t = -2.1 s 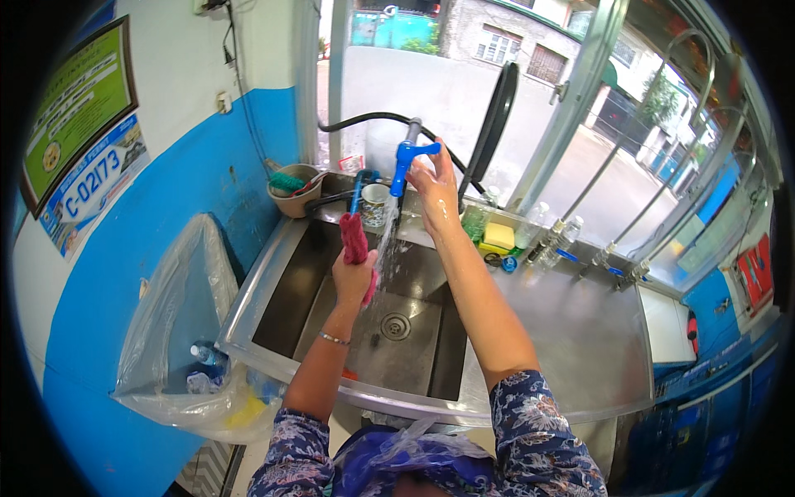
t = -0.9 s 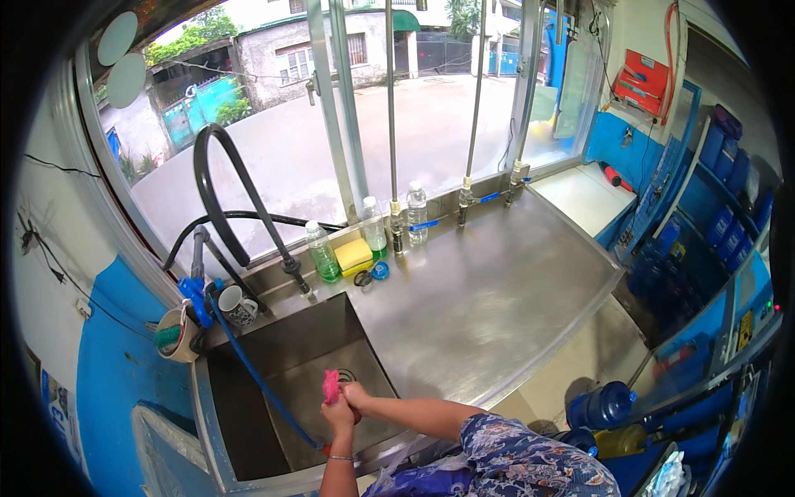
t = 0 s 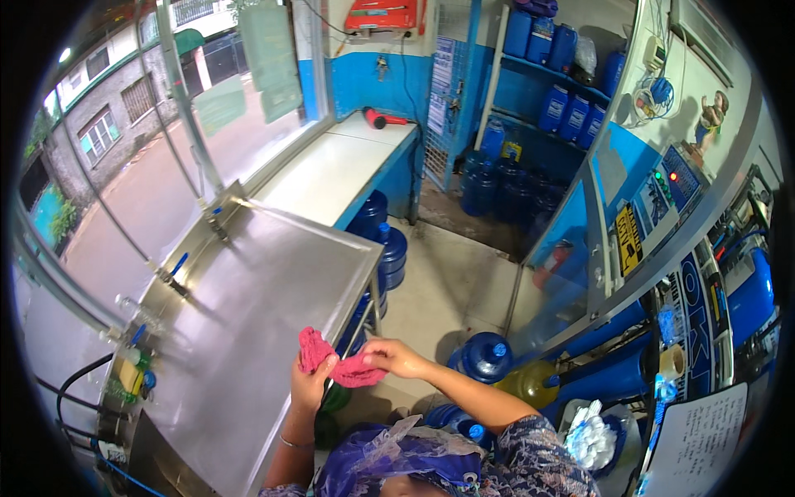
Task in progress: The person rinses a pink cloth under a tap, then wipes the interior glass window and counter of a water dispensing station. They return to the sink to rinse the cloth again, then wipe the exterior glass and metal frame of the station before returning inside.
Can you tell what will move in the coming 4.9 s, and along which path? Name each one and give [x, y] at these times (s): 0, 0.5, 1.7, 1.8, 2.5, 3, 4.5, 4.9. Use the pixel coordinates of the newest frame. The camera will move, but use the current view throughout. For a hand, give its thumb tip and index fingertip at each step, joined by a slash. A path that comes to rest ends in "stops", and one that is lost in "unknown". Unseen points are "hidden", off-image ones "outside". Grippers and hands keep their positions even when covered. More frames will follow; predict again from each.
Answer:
pink cloth: [335, 364] [436, 245] [460, 125] [459, 122] [436, 110] [415, 107] [314, 106] [294, 122]
left hand: [333, 359]/[326, 345] [419, 249]/[416, 234] [454, 120]/[455, 126] [453, 117]/[456, 124] [431, 103]/[432, 105] [410, 100]/[412, 102] [314, 102]/[310, 105] [297, 116]/[291, 120]
right hand: [363, 363]/[365, 363] [454, 240]/[453, 241] [461, 122]/[459, 121] [460, 120]/[458, 118] [446, 94]/[441, 92] [426, 93]/[423, 93] [313, 109]/[311, 111] [287, 128]/[282, 128]

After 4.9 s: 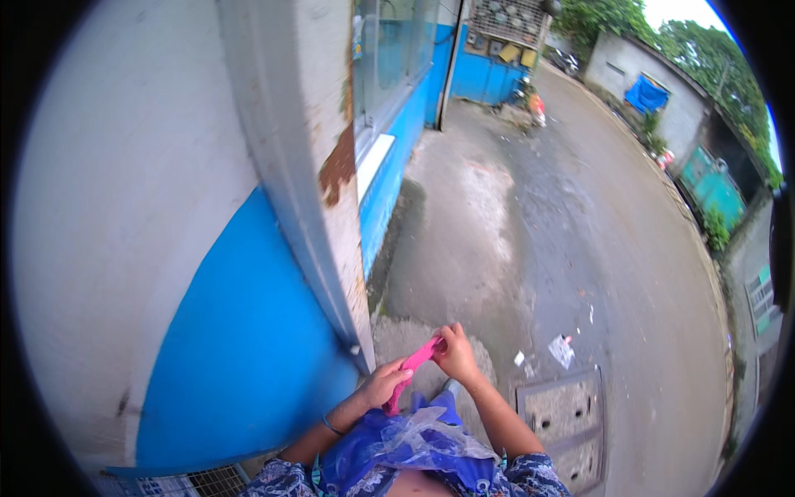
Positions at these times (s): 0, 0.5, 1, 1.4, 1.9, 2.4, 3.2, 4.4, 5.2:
pink cloth: [414, 364] [441, 248] [348, 67] [193, 87] outside [347, 84] outside stops
Aqua-Max paper sign: hidden [351, 44] [351, 44] [351, 44] [351, 44] [351, 44] [350, 34] [370, 7] [343, 47]
left hand: [409, 371]/[420, 356] [470, 264]/[467, 256] [359, 233]/[355, 220] [332, 219]/[328, 206] [298, 163]/[288, 152] [335, 138]/[336, 128] [328, 48]/[327, 35] [363, 29]/[364, 27] [354, 71]/[350, 60]
right hand: [430, 352]/[436, 337] [444, 242]/[424, 242] [374, 70]/[337, 65] [194, 118]/[187, 110] outside [333, 93]/[337, 95] outside stops

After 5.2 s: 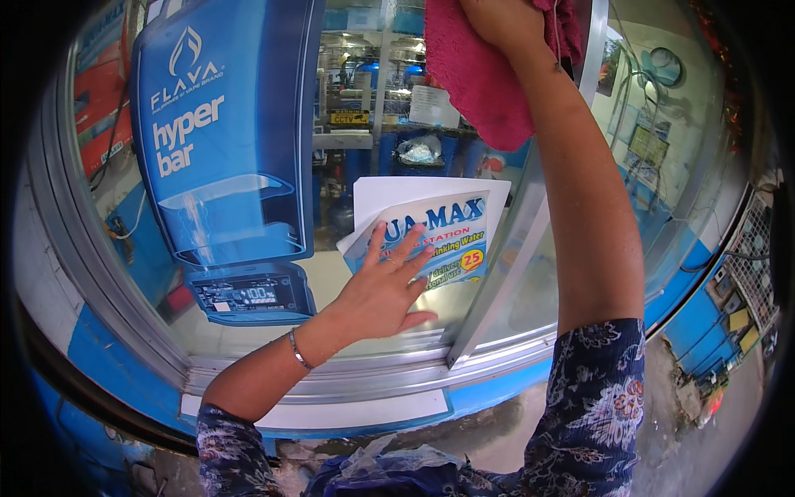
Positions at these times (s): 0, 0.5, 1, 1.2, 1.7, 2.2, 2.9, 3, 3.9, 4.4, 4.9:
pink cloth: [494, 62] [494, 63] [494, 63] [495, 62] [491, 64] [493, 65] [494, 54] [492, 51] [218, 359] outside [183, 308]
Aqua-Max paper sign: [420, 242] [430, 250] [433, 238] [432, 239] [431, 234] [433, 230] [430, 230] [429, 232] [396, 234] stops
left hand: [416, 304]/[425, 277] [394, 223]/[403, 210] [408, 200]/[409, 188] [435, 218]/[444, 201] [477, 209]/[484, 197] [482, 204]/[489, 194] [414, 245]/[422, 208] [412, 246]/[421, 201] [259, 415]/[264, 409] [204, 416]/[206, 413] [206, 418]/[209, 416]
right hand: outside outside outside outside outside outside outside outside [214, 367]/[209, 354] outside [180, 334]/[187, 330]

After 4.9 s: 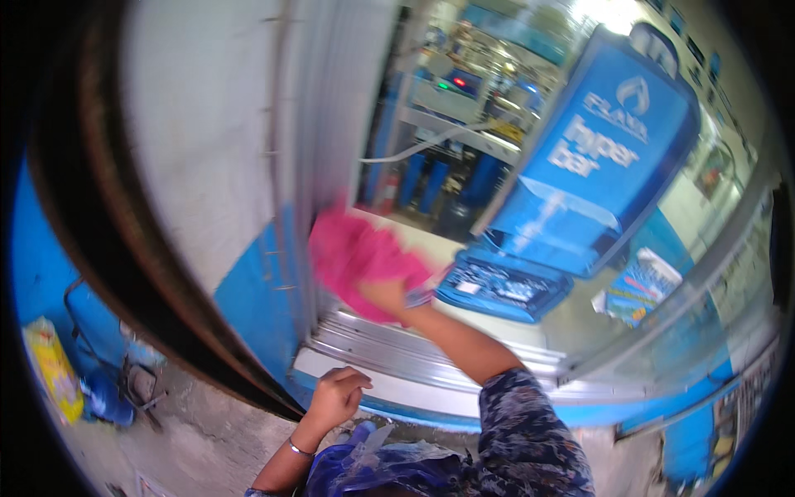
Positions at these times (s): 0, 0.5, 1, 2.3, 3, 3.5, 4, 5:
pink cloth: [364, 261] [555, 348] [448, 336] [461, 376] [348, 337] [528, 388] [538, 403] [312, 363]
left hand: [357, 389]/[367, 387] [365, 397]/[375, 400] [384, 396]/[397, 397] [335, 399]/[347, 401] [316, 409]/[330, 409] [365, 427]/[378, 427] [401, 442]/[413, 441] [340, 441]/[352, 436]
right hand: [350, 288]/[356, 285] [553, 340]/[561, 338] [405, 330]/[417, 318] [451, 392]/[453, 384] [328, 343]/[319, 322] [517, 396]/[519, 380] [535, 403]/[540, 392] [312, 368]/[306, 350]

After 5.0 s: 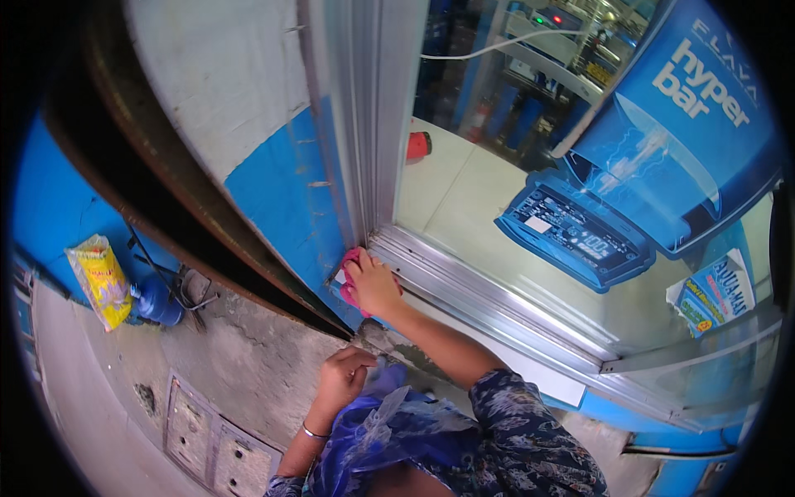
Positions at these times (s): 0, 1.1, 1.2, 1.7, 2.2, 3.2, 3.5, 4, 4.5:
pink cloth: [355, 277] [460, 294] [528, 335] [578, 428] [466, 327] [594, 385] [661, 427] [630, 398] [649, 409]
left hand: [358, 366]/[372, 364] [395, 331]/[409, 334] [412, 333]/[424, 338] [397, 341]/[409, 346] [440, 349]/[450, 357] [602, 404]/[606, 411] [609, 396]/[612, 402] [643, 403]/[644, 410] [669, 428]/[670, 433]
right hand: [355, 283]/[352, 263] [448, 308]/[441, 293] [518, 344]/[514, 330] [591, 404]/[598, 396] [453, 333]/[453, 317] [585, 405]/[588, 392] [662, 426]/[661, 423] [620, 411]/[623, 403] [644, 419]/[645, 415]

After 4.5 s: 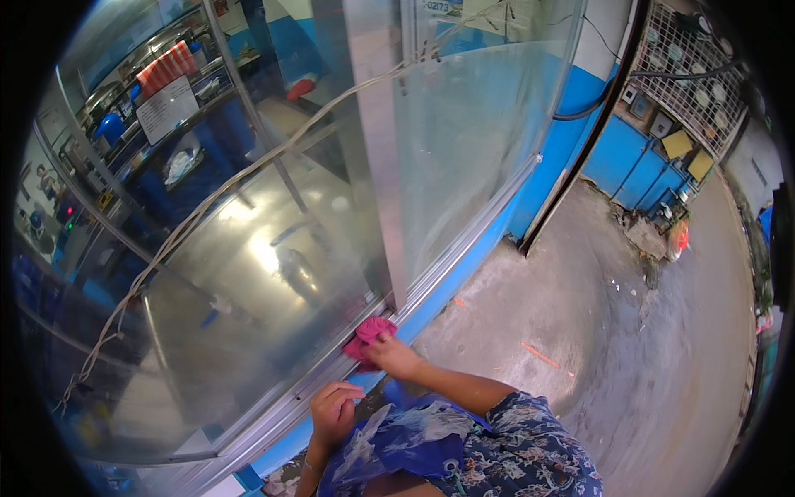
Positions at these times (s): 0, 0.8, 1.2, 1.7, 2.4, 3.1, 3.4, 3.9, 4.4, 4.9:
pink cloth: [369, 340] [286, 410] [240, 451] [394, 304] [243, 448] [416, 329] [409, 305] [534, 162] [431, 300] [472, 183]
left hand: [345, 399]/[357, 398] outside/[311, 496] outside [316, 494]/[321, 491] outside [353, 421]/[365, 418] [382, 345]/[378, 328] [352, 338]/[342, 328] [358, 332]/[347, 322] [353, 325]/[350, 322]
right hand: [380, 355]/[375, 350] [284, 423]/[265, 415] [249, 455]/[238, 448] [398, 313]/[388, 301] [249, 457]/[231, 451] [426, 316]/[420, 303] [417, 319]/[412, 314] [524, 177]/[525, 171] [433, 307]/[421, 299] [470, 188]/[464, 177]

